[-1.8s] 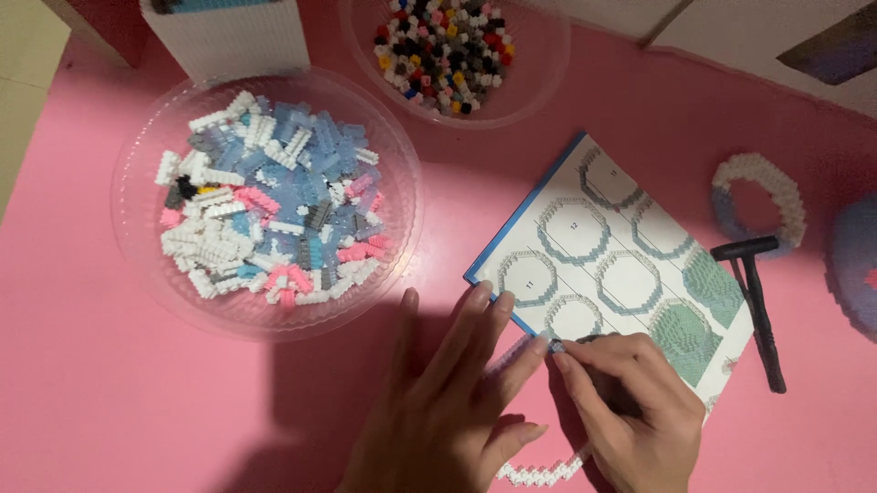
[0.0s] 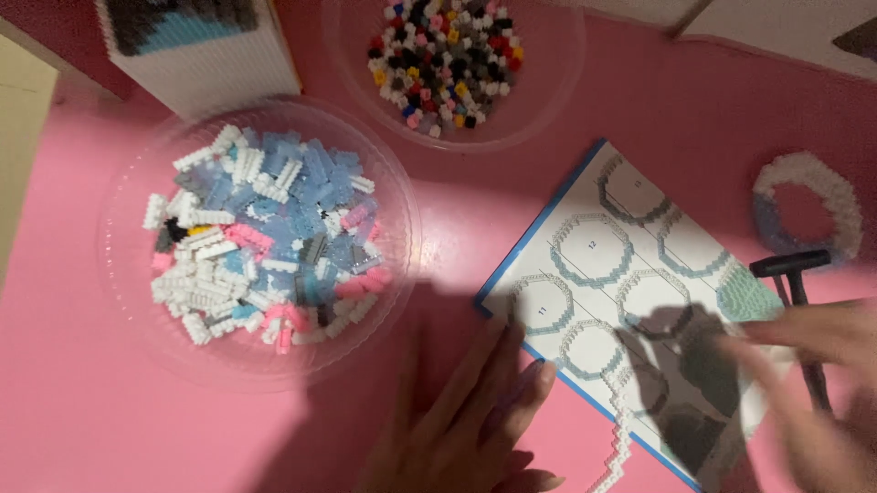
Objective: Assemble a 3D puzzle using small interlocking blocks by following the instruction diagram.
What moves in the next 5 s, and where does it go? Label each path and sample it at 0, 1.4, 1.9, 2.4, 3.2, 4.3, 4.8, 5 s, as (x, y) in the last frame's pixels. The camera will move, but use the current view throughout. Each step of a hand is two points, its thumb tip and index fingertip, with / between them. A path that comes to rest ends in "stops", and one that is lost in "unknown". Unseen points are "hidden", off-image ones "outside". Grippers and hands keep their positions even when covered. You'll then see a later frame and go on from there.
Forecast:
white and blue partial block ring: (614, 431) (736, 423) (686, 468) (666, 458) (656, 446) (655, 422) stops
left hand: (564, 468)/(547, 359) (592, 409)/(592, 340) (593, 453)/(569, 334) (592, 447)/(586, 347) (613, 460)/(570, 338) (611, 481)/(560, 361) (601, 466)/(555, 356) (596, 473)/(560, 359)

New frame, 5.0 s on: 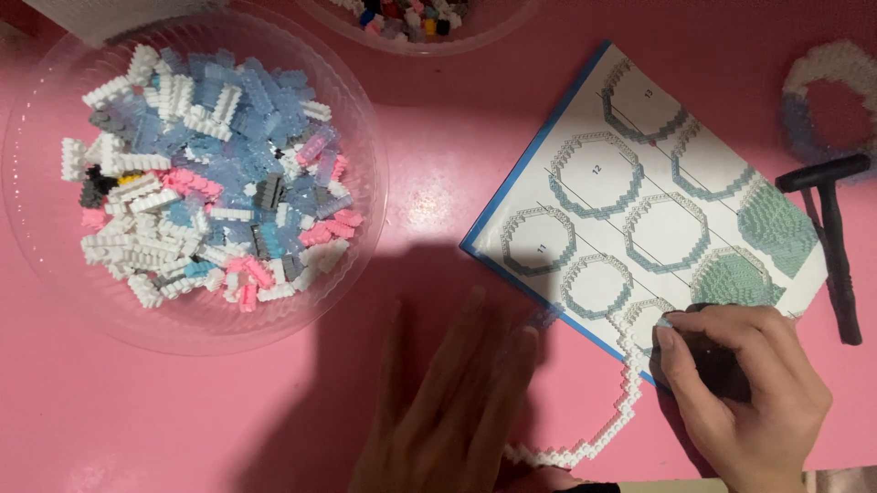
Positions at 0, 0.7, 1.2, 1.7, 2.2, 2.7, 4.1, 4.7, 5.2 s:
white and blue partial block ring: (623, 404) (594, 381) (555, 392) (561, 373) (510, 251) (636, 213) (582, 198) (584, 214) (572, 213)
small translucent blue block: (663, 322) (662, 333) (683, 336) (678, 336) (664, 336) hidden hidden hidden hidden
left hand: (559, 465)/(523, 339) (563, 438)/(527, 390) (493, 455)/(521, 428) (545, 421)/(540, 433) (614, 329)/(505, 231) (788, 245)/(572, 136) (507, 225)/(544, 131) (511, 209)/(530, 141) (523, 212)/(544, 146)
right hand: (668, 326)/(678, 323) (666, 334)/(676, 334) (684, 335)/(698, 339) (681, 335)/(693, 336) (670, 336)/(679, 337) (683, 329)/(696, 329) (692, 280)/(709, 260) (715, 288)/(722, 278) unknown

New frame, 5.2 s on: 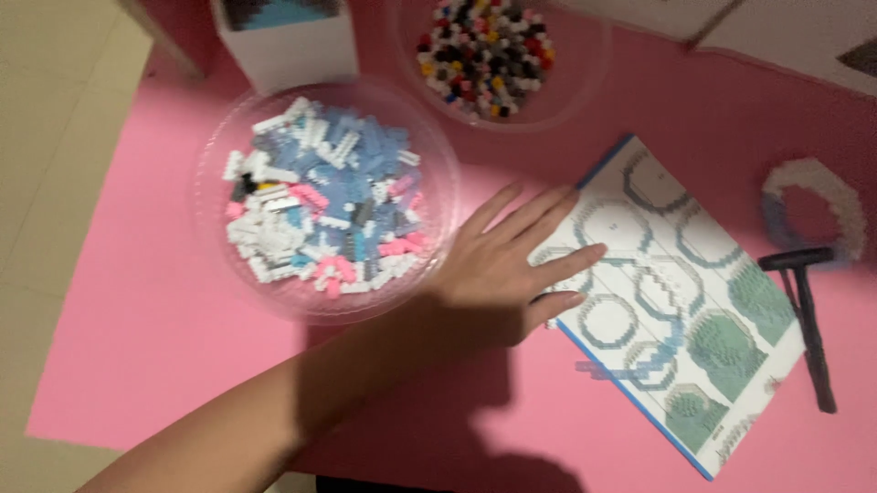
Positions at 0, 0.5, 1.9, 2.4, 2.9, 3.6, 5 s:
white and blue partial block ring: (628, 304) (626, 306) (673, 319) (665, 311) (655, 311) (651, 311) (665, 323)
small translucent blue block: hidden hidden (665, 334) (638, 360) (600, 365) (596, 363) (615, 364)
left hand: (585, 298)/(607, 247) (595, 297)/(612, 250) (611, 289)/(654, 278) (620, 303)/(654, 278) (598, 317)/(654, 280) (584, 319)/(653, 280) (605, 342)/(651, 279)

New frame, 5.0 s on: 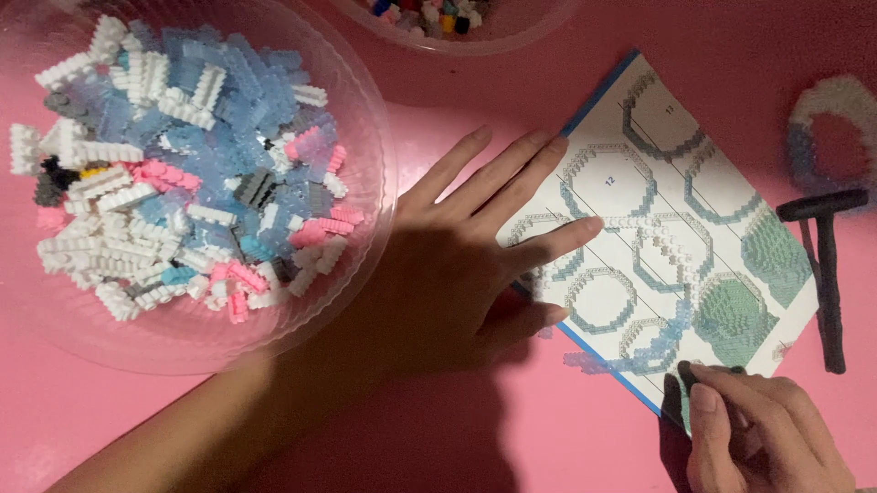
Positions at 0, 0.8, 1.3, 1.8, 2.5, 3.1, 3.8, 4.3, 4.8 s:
white and blue partial block ring: (617, 281) (593, 293) (609, 304) hidden hidden (611, 288) (662, 287) (686, 284) (680, 286)
small translucent blue block: hidden hidden hidden hidden hidden hidden (676, 311) (639, 331) (640, 322)
left hand: (549, 309)/(597, 228) (552, 314)/(552, 256) (563, 307)/(555, 220) (554, 302)/(541, 224) (565, 299)/(582, 220) (503, 321)/(546, 269) (601, 290)/(638, 220) (624, 297)/(657, 221) (619, 282)/(657, 221)
right hand: (709, 378)/(692, 372) (370, 73)/(346, 52) (299, 166)/(297, 120) (266, 188)/(276, 154) (228, 153)/(207, 149) (208, 238)/(242, 216) (679, 321)/(687, 306) (646, 345)/(649, 316) (664, 339)/(639, 300)

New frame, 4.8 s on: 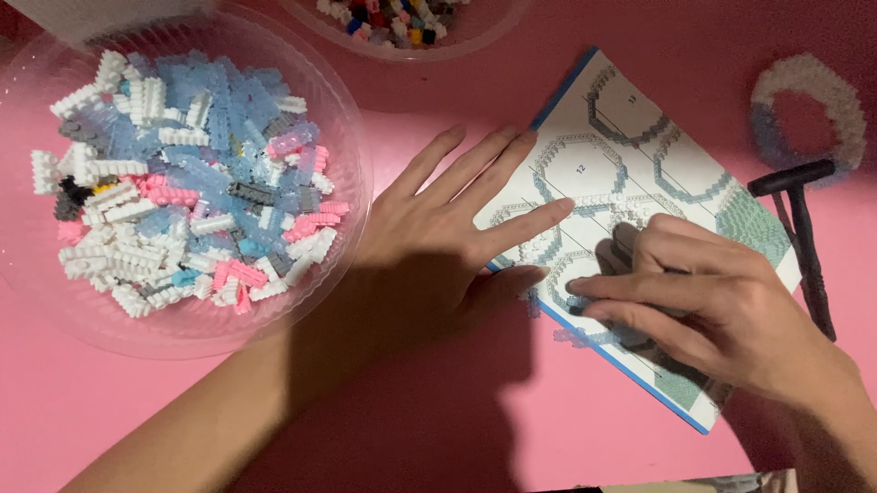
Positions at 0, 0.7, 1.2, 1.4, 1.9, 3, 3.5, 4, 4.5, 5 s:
white and blue partial block ring: (603, 260) (601, 257) (598, 258) (599, 259) (592, 252) (581, 252) (581, 257) (596, 266) (600, 273) (597, 277)
small translucent blue block: (575, 301) (577, 294) (575, 297) (572, 302) (544, 316) (540, 319) (533, 315) (544, 330) stops
left hand: (547, 263)/(575, 199) (551, 267)/(573, 201) (551, 270)/(571, 201) (546, 271)/(570, 202) (535, 268)/(564, 209) (543, 274)/(556, 213) (535, 273)/(553, 213) (541, 278)/(565, 213) (548, 279)/(576, 209) (547, 278)/(573, 212)
right hand: (600, 316)/(573, 280) (609, 319)/(586, 267) (596, 317)/(572, 275) (591, 324)/(568, 282) (548, 334)/(549, 298) (541, 339)/(542, 309) (553, 361)/(545, 301) (721, 397)/(765, 322) (689, 405)/(636, 389) (614, 423)/(619, 387)

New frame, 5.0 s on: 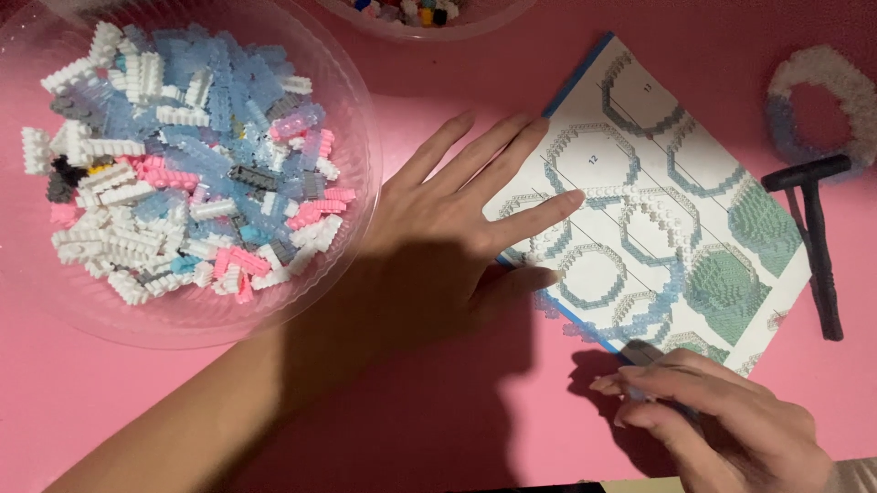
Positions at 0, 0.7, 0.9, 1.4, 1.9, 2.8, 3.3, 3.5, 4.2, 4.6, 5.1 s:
white and blue partial block ring: (611, 260) (608, 259) (608, 258) (613, 260) (617, 259) (614, 257) (608, 259) (606, 258) (603, 259) (600, 259) (589, 261)
small translucent blue block: (633, 393) (677, 361) (692, 357) (692, 352) (697, 356) (595, 331) (571, 330) (571, 330) (568, 331) (567, 332) (561, 330)
left hand: (559, 262)/(589, 192) (556, 273)/(586, 191) (557, 274)/(587, 190) (561, 279)/(587, 189) (567, 273)/(588, 195) (563, 275)/(593, 193) (554, 271)/(586, 206) (564, 277)/(585, 209) (550, 279)/(570, 217) (553, 278)/(571, 216) (547, 295)/(570, 213)
right hand: (623, 409)/(629, 372) (672, 359)/(692, 358) (707, 367)/(704, 357) (707, 355)/(704, 344) (718, 386)/(695, 342) (596, 361)/(618, 331) (558, 343)/(573, 315) (557, 344)/(574, 312) (557, 346)/(585, 333) (556, 348)/(579, 332) (553, 354)/(576, 328)

